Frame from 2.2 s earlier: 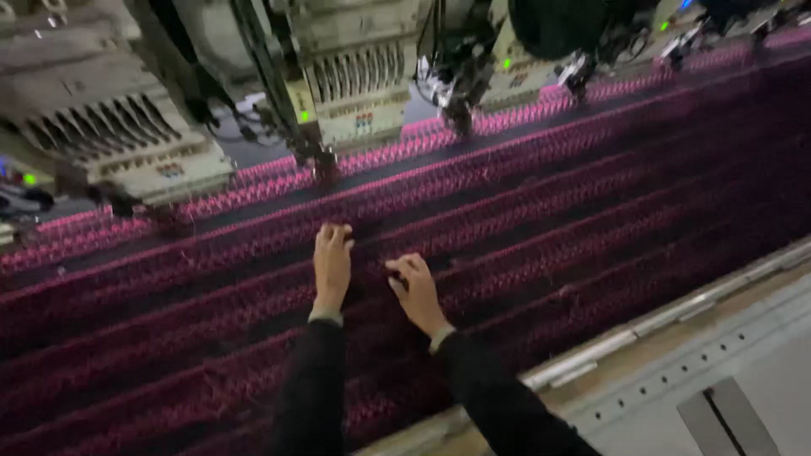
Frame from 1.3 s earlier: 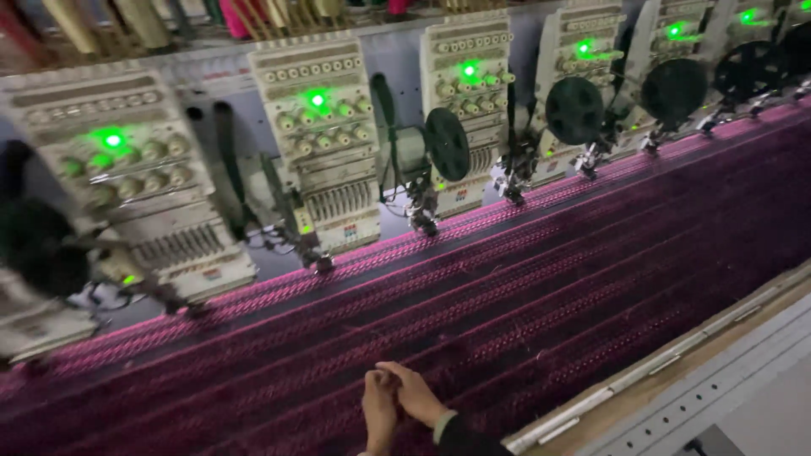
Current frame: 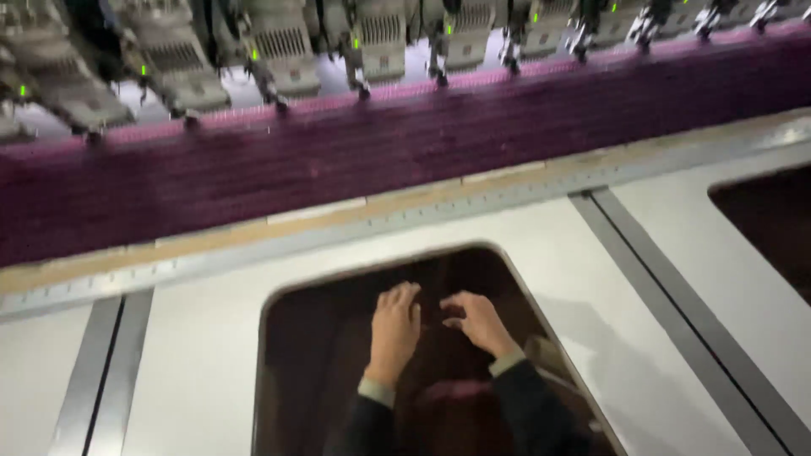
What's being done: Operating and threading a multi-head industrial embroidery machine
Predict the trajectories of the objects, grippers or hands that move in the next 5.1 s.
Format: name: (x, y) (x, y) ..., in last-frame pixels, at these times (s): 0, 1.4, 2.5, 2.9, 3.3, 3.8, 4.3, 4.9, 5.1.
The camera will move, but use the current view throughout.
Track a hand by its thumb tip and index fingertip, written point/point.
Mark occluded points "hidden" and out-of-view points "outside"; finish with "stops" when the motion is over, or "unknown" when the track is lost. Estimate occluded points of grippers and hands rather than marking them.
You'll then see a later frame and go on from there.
left hand: (414, 306)/(418, 290) outside outside outside outside outside/(785, 444) (789, 255)/(791, 213) (741, 135)/(739, 107) (717, 120)/(718, 100)
right hand: (441, 321)/(439, 308) outside unknown

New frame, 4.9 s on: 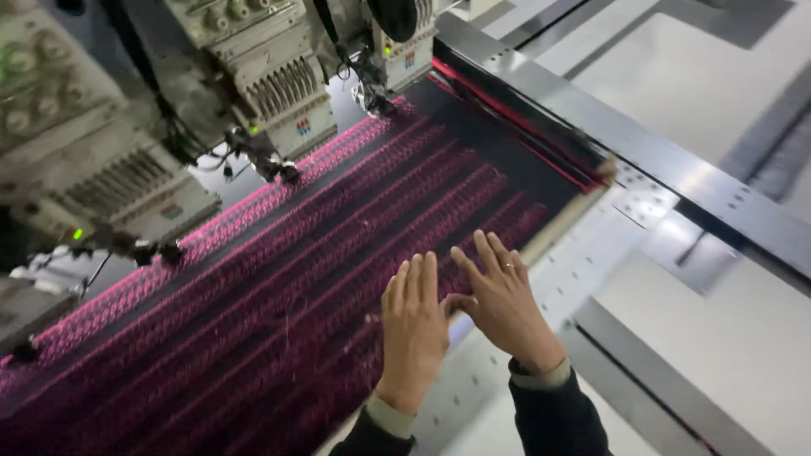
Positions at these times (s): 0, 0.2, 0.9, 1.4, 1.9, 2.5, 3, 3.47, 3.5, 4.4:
left hand: (451, 300)/(430, 255) (432, 232)/(422, 197) (413, 162)/(409, 146) (390, 115)/(390, 108) (392, 110)/(388, 105) (388, 111)/(386, 110) (390, 107)/(391, 109) (393, 111)/(392, 119) (393, 111)/(391, 120) (391, 95)/(392, 90)
right hand: (452, 299)/(454, 250) (437, 226)/(439, 193) (416, 160)/(415, 142) (426, 150)/(427, 139) (419, 149)/(423, 144) (429, 145)/(429, 140) (426, 143)/(425, 132) (390, 88)/(389, 86) (389, 87)/(389, 85) (410, 114)/(412, 114)

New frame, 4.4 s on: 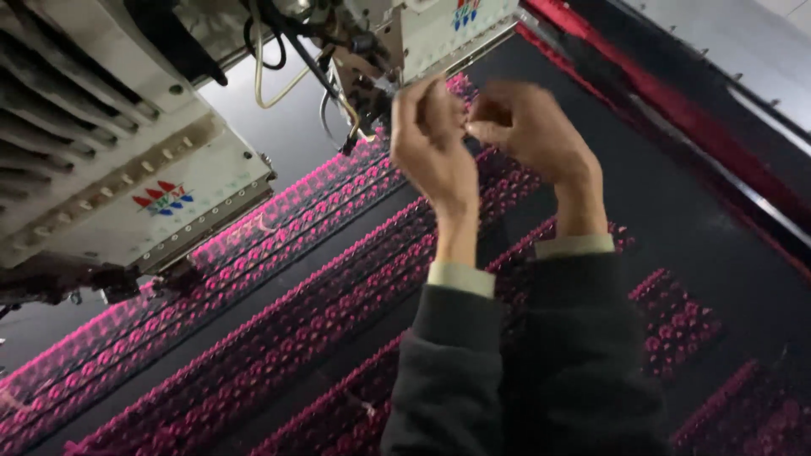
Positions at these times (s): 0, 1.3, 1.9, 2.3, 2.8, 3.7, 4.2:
thin dark embroidery thread: (461, 119) (432, 84) (432, 80) (441, 78) (431, 81) (439, 79) (441, 81)
left hand: (437, 91)/(439, 77) (418, 91)/(442, 95) (418, 103)/(431, 106) (437, 101)/(438, 97) (420, 91)/(441, 118) (436, 96)/(439, 92) (438, 96)/(445, 103)
right hand: (472, 130)/(478, 131) (437, 78)/(444, 78) (450, 61)/(448, 73) (459, 53)/(460, 69) (440, 72)/(451, 78) (454, 49)/(458, 63) (447, 58)/(456, 61)

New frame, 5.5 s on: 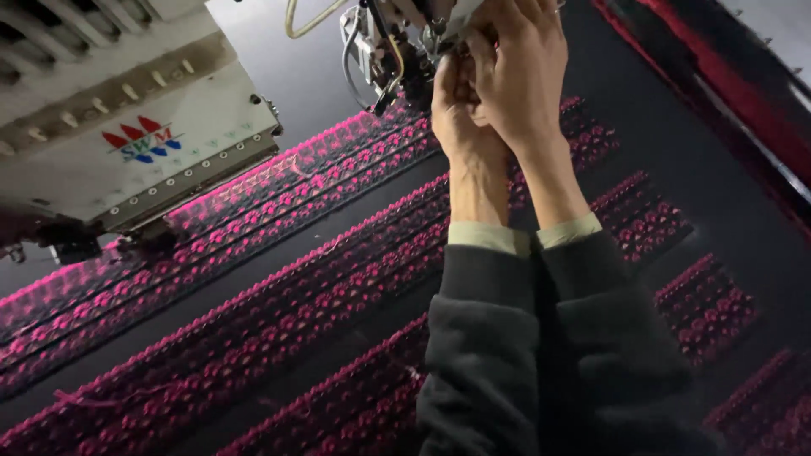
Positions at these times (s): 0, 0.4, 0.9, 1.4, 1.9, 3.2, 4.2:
thin dark embroidery thread: (459, 44) (457, 49) (458, 50) (462, 47) (459, 49) (461, 76) (449, 88)
left hand: (446, 60)/(462, 43) (462, 65)/(461, 94) (456, 63)/(454, 53) (460, 62)/(463, 51) (448, 63)/(453, 64) (451, 106)/(439, 75) (444, 111)/(428, 78)
right hand: (480, 27)/(483, 32) (474, 31)/(473, 34) (483, 23)/(478, 32) (491, 27)/(493, 34) (468, 32)/(471, 33) (487, 85)/(475, 81) (469, 103)/(455, 96)

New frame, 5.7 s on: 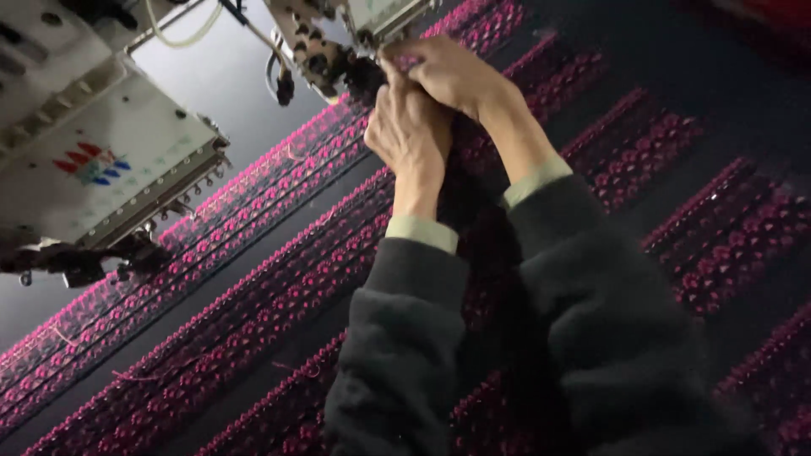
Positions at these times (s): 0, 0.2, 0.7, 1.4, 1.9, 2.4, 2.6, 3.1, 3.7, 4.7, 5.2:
thin dark embroidery thread: (387, 56) (391, 66) (413, 93) (425, 100) (399, 86) (403, 60) (404, 54) (409, 59) (410, 57) (432, 80) (424, 67)
left hand: (427, 88)/(378, 59) (421, 83)/(376, 57) (408, 101)/(383, 76) (409, 135)/(420, 123) (432, 166)/(446, 164) (411, 99)/(396, 70) (406, 93)/(389, 64) (405, 105)/(397, 66) (407, 94)/(390, 64) (426, 92)/(393, 75) (420, 102)/(395, 64)
right hand: (418, 77)/(376, 57) (431, 73)/(390, 64) (437, 98)/(415, 97) (447, 105)/(432, 89) (403, 73)/(406, 62) (430, 82)/(404, 63) (429, 71)/(406, 53) (428, 68)/(404, 56) (426, 77)/(400, 54) (453, 54)/(449, 63) (433, 65)/(430, 56)

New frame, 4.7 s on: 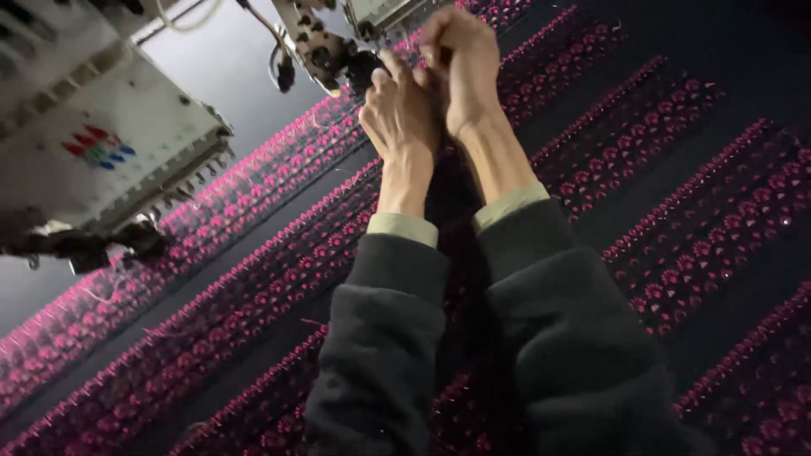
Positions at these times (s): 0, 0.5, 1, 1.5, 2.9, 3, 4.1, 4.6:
thin dark embroidery thread: (418, 56) (410, 42) (387, 32) (383, 26) (423, 85) (426, 101) hidden hidden
left hand: (411, 68)/(378, 49) (405, 79)/(380, 37) (400, 78)/(390, 62) (391, 88)/(375, 37) (406, 71)/(406, 54) (397, 78)/(399, 59) unknown
right hand: (439, 29)/(435, 38) (419, 39)/(416, 29) (406, 47)/(402, 69) (400, 50)/(375, 31) (454, 98)/(433, 102) (456, 105)/(436, 105) unknown

